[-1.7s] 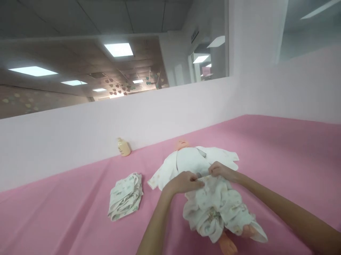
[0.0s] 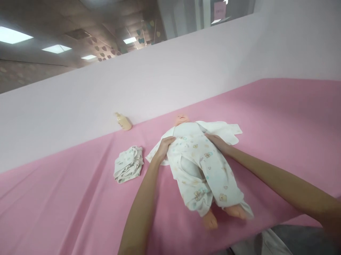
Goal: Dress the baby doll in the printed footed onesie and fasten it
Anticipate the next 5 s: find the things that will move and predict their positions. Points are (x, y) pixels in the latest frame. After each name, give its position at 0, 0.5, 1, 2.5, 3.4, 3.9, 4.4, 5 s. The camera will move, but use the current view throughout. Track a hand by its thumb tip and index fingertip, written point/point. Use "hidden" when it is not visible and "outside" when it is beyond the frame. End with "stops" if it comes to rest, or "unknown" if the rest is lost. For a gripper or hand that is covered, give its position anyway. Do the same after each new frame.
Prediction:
white printed baby pants: (201, 169) (204, 172) (206, 170) (210, 165) (208, 168) stops
left hand: (177, 139)/(174, 144) (186, 137)/(184, 143) (178, 144)/(171, 148) (177, 141)/(178, 146) (171, 136)/(166, 140) (183, 124)/(182, 125) (205, 141)/(209, 142) (195, 136)/(187, 129)
right hand: (203, 134)/(203, 141) (193, 139)/(196, 138) (198, 139)/(207, 136) (201, 129)/(207, 132) (199, 123)/(201, 124) (216, 126)/(214, 124) (201, 113)/(193, 109) (188, 123)/(188, 126)

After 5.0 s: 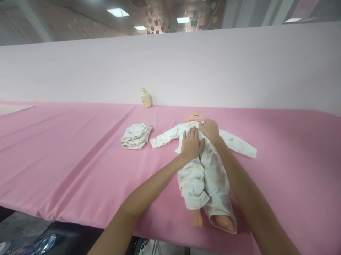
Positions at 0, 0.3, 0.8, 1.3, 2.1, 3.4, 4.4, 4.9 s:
left hand: (204, 139)/(199, 129) (204, 139)/(201, 131) (199, 122)/(199, 122) (197, 121)/(198, 121) (196, 121)/(196, 119) (205, 134)/(206, 135) (196, 130)/(195, 129) (198, 130)/(195, 129)
right hand: (203, 123)/(202, 127) (199, 121)/(197, 122) (202, 122)/(198, 123) (202, 121)/(199, 121) (198, 122)/(197, 123) (208, 135)/(204, 134) (200, 133)/(197, 136) (199, 135)/(196, 135)

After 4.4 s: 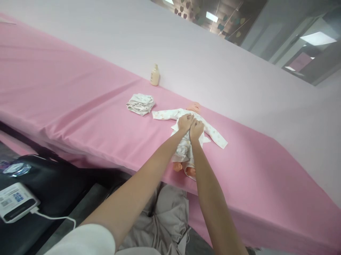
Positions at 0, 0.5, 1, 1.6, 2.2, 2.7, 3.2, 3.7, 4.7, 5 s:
left hand: (193, 116)/(192, 116) (195, 117)/(192, 116) (192, 118)/(193, 116) (189, 121)/(191, 118) (192, 120)/(191, 118) (191, 122)/(193, 121) (192, 130)/(194, 129) (195, 126)/(197, 127) (190, 128)/(192, 124) (190, 127)/(191, 124)
right hand: (196, 119)/(192, 122) (195, 120)/(191, 120) (197, 120)/(193, 121) (193, 121)/(191, 120) (196, 120)/(192, 121) (194, 123)/(191, 120) (197, 128)/(195, 128) (198, 127)/(195, 126) (193, 128)/(193, 129) (193, 129)/(192, 129)

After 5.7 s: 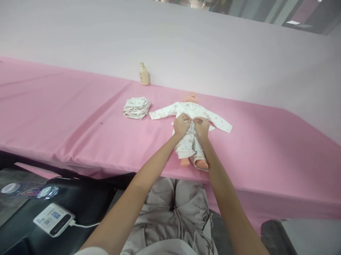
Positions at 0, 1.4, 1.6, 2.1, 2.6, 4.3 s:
left hand: (190, 119)/(189, 118) (190, 122)/(191, 122) (182, 125)/(183, 124) (111, 124)/(93, 120) (183, 130)/(183, 121) (169, 117)/(172, 118)
right hand: (194, 120)/(193, 120) (191, 125)/(191, 126) (191, 125)/(191, 127) (191, 125)/(191, 126) (191, 124)/(190, 126) (197, 121)/(197, 122)

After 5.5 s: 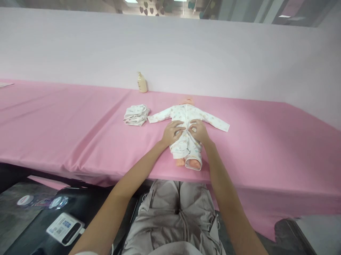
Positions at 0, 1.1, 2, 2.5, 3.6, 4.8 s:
left hand: (183, 131)/(186, 130) (183, 130)/(186, 130) (187, 105)/(187, 106) (184, 107)/(183, 107) (185, 111)/(185, 112) (184, 112)/(187, 111)
right hand: (190, 129)/(189, 132) (186, 129)/(186, 132) (192, 116)/(192, 113) (187, 107)/(185, 107) (188, 113)/(186, 113) (189, 116)/(186, 114)

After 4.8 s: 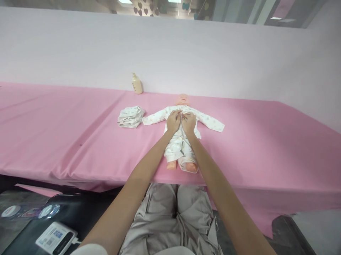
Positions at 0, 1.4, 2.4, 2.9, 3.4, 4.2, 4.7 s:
white printed baby pants: (181, 147) (181, 147) (181, 147) (181, 146) (183, 150) (185, 160) (189, 165)
left hand: (180, 113)/(182, 111) (182, 121)/(182, 123) (152, 118)/(152, 112) (176, 121)/(179, 120) (179, 142)/(174, 136) (183, 160)/(176, 147) (184, 177)/(180, 148)
right hand: (184, 117)/(181, 114) (184, 123)/(183, 124) (218, 120)/(216, 116) (192, 122)/(191, 120) (193, 133)/(194, 137) (191, 143)/(194, 143) unknown

